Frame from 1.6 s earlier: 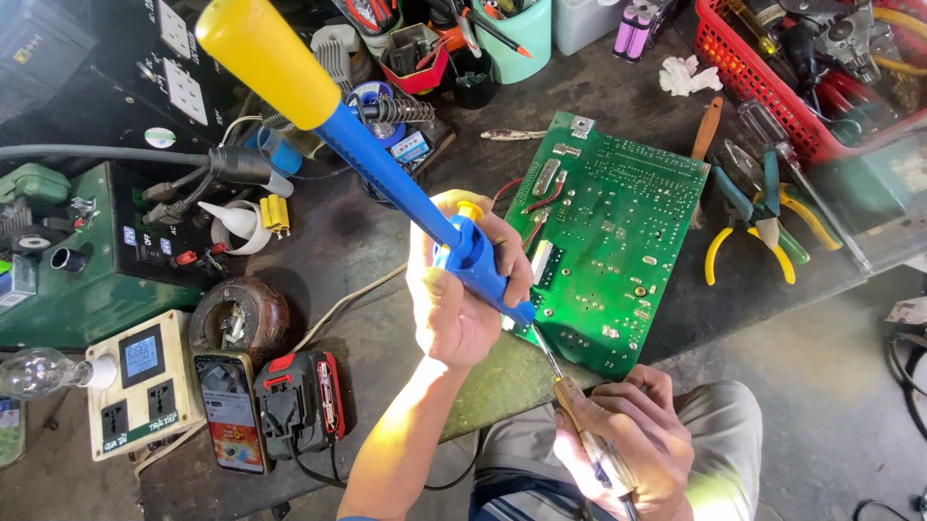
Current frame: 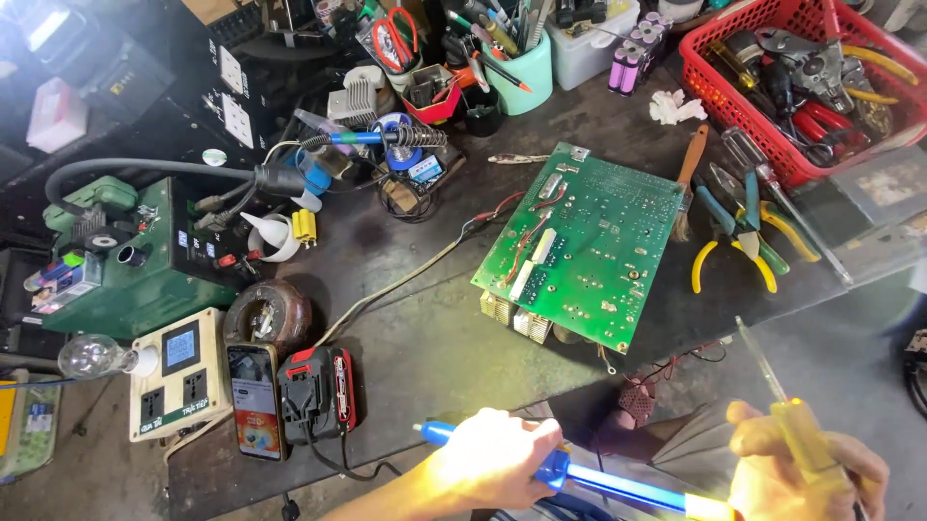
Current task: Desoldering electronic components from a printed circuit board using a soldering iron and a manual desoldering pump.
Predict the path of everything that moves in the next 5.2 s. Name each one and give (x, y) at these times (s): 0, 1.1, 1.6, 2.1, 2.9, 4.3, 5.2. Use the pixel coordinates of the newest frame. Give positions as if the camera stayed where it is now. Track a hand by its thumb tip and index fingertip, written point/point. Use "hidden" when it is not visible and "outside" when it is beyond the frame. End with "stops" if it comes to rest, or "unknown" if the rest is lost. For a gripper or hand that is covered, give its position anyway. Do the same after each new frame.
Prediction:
blue and yellow desoldering pump: (553, 469) (558, 425) (441, 285) (438, 294) stops
yellow-handled soldering iron: (794, 427) (719, 396) (645, 330) (611, 367) (593, 364) (573, 363) (562, 364)
left hand: (552, 486)/(541, 450) (557, 400)/(541, 397) (480, 286)/(468, 295) (476, 306)/(462, 307) (472, 307)/(462, 306) (473, 305)/(460, 315) (474, 303)/(463, 306)
right hand: (755, 433)/(785, 434) (675, 465)/(730, 476) (635, 336)/(645, 320) (595, 370)/(618, 358) (578, 374)/(598, 359) (557, 368)/(570, 358) (546, 370)/(561, 367)

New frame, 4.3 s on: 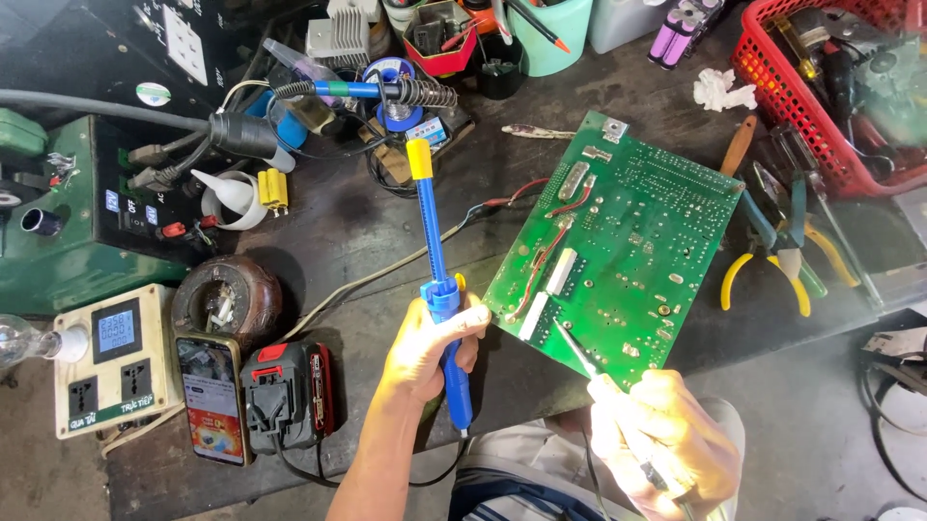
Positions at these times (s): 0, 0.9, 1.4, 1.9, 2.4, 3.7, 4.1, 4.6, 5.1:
blue and yellow desoldering pump: (442, 297) (437, 295) (430, 291) (338, 357) (535, 278) (549, 222) (537, 213) (538, 205) (560, 208)
left hand: (487, 315)/(469, 323) (488, 311)/(472, 311) (483, 305)/(474, 304) (317, 394)/(366, 274) (506, 314)/(554, 221) (532, 231)/(568, 178) (510, 221)/(561, 176) (506, 212)/(558, 171) (547, 220)/(580, 175)
right hand: (593, 408)/(613, 402) (584, 414)/(603, 412) (582, 406)/(603, 420) (580, 401)/(611, 431) (587, 426)/(598, 405) (585, 404)/(603, 412) (589, 405)/(604, 413) (591, 405)/(601, 400) (589, 401)/(601, 396)

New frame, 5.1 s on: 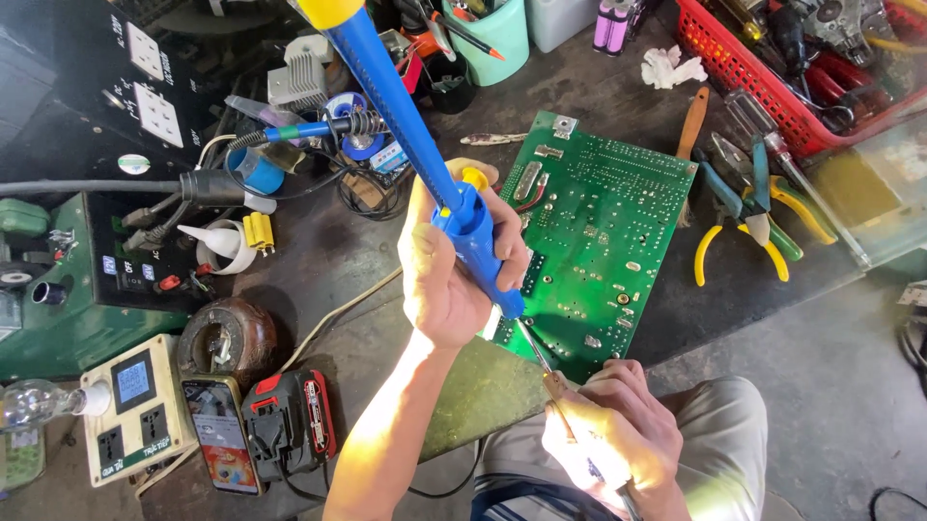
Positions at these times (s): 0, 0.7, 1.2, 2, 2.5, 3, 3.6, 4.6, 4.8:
blue and yellow desoldering pump: (462, 217) (464, 226) (302, 338) (620, 490) (649, 505) (444, 369) (405, 315) (431, 341) (432, 342)
yellow-handled soldering iron: (568, 402) (566, 400) (679, 388) (718, 422) (745, 446) (890, 424) (609, 396) (597, 412) (596, 413)
green printed circuit board: (587, 239) (587, 239) (587, 239) (587, 239) (587, 239) (587, 239) (572, 235) (566, 243) (566, 243)
left hand: (438, 232)/(487, 182) (442, 241)/(477, 204) (293, 357)/(362, 321) (619, 472)/(607, 453) (649, 465)/(636, 456) (497, 357)/(479, 339) (450, 318)/(432, 323) (472, 358)/(466, 372) (474, 359)/(468, 374)
right hand: (545, 395)/(555, 389) (545, 395)/(556, 397) (675, 407)/(698, 387) unknown

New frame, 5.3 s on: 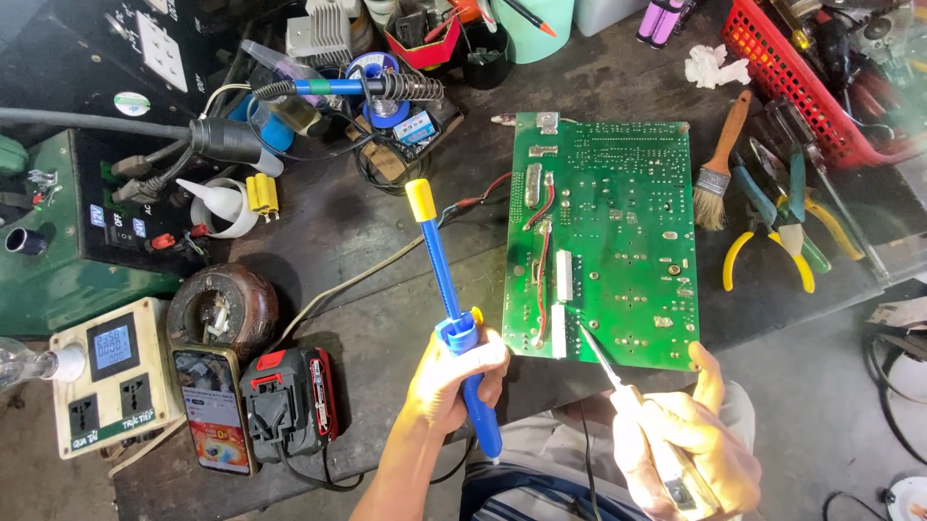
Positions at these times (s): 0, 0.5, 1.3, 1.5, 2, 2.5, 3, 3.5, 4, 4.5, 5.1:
blue and yellow desoldering pump: (458, 333) (456, 332) (456, 331) (457, 332) (401, 333) (448, 359) (619, 285) (600, 255) (610, 246) (618, 248) (598, 241)
green printed circuit board: (601, 240) (599, 240) (602, 240) (602, 241) (601, 245) (608, 247) (621, 250) stops
left hand: (505, 354)/(494, 366) (503, 356)/(490, 365) (503, 356)/(493, 365) (502, 355)/(492, 366) (450, 337)/(430, 335) (419, 442)/(486, 284) (620, 332)/(623, 230) (594, 284)/(608, 212) (601, 272)/(617, 207) (613, 273)/(630, 207) (582, 261)/(604, 212)
right hand: (629, 405)/(644, 420) (640, 413)/(651, 418) (637, 418)/(637, 414) (624, 406)/(645, 417) (619, 405)/(638, 423) (617, 416)/(620, 424) (608, 422)/(624, 424) (609, 419)/(621, 420) (611, 421)/(621, 421) (619, 430)/(625, 419) (616, 428)/(621, 418)

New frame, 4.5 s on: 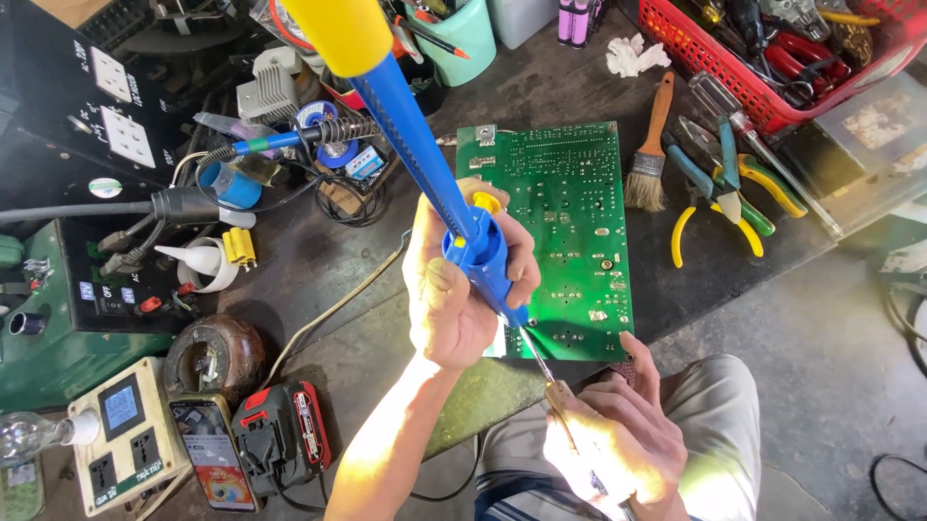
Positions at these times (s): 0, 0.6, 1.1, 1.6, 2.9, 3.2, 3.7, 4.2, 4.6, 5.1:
blue and yellow desoldering pump: (474, 243) (461, 240) (295, 309) (550, 455) (366, 313) (393, 289) (412, 328) (426, 344) stops
yellow-handled soldering iron: (571, 412) (568, 411) (648, 384) (796, 407) (812, 429) (629, 391) (592, 414) (608, 403) (585, 396) (582, 397)
green printed circuit board: (545, 239) (542, 238) (532, 231) (532, 231) (532, 231) (534, 215) (542, 236) (526, 236) stops
left hand: (451, 267)/(494, 204) (432, 261)/(475, 213) (246, 312)/(340, 273) (552, 467)/(539, 428) (417, 309)/(420, 337) (440, 303)/(420, 317) (454, 334)/(437, 368) (468, 353)/(456, 370) (465, 353)/(450, 368) (465, 352)/(446, 367)
right hand: (554, 411)/(557, 400) (554, 410)/(556, 400) (637, 398)/(652, 372) (799, 433)/(814, 418) (792, 462)/(781, 435) (609, 408)/(617, 388) (585, 390)/(596, 366) (585, 383)/(594, 384) (569, 390)/(578, 383) (569, 385)/(577, 381)

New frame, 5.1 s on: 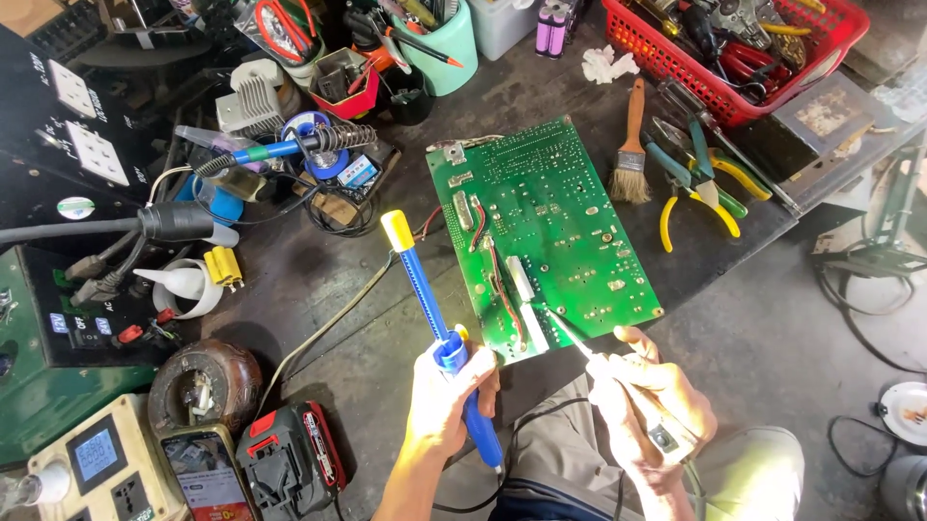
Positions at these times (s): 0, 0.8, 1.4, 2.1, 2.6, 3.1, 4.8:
blue and yellow desoldering pump: (450, 352) (447, 352) (322, 387) (511, 248) (494, 239) (485, 226) (609, 476)
yellow-handled soldering iron: (620, 385) (617, 389) (620, 384) (617, 391) (618, 390) (617, 392) (843, 433)
left hand: (496, 355)/(475, 373) (495, 356)/(473, 375) (289, 397)/(396, 338) (488, 278)/(522, 208) (468, 263)/(504, 200) (469, 243)/(496, 195) (626, 455)/(596, 443)
right hand: (606, 374)/(613, 370) (601, 377)/(610, 376) (595, 369)/(613, 379) (591, 382)/(605, 380) (590, 385)/(604, 381) (597, 387)/(605, 379) (790, 429)/(746, 412)

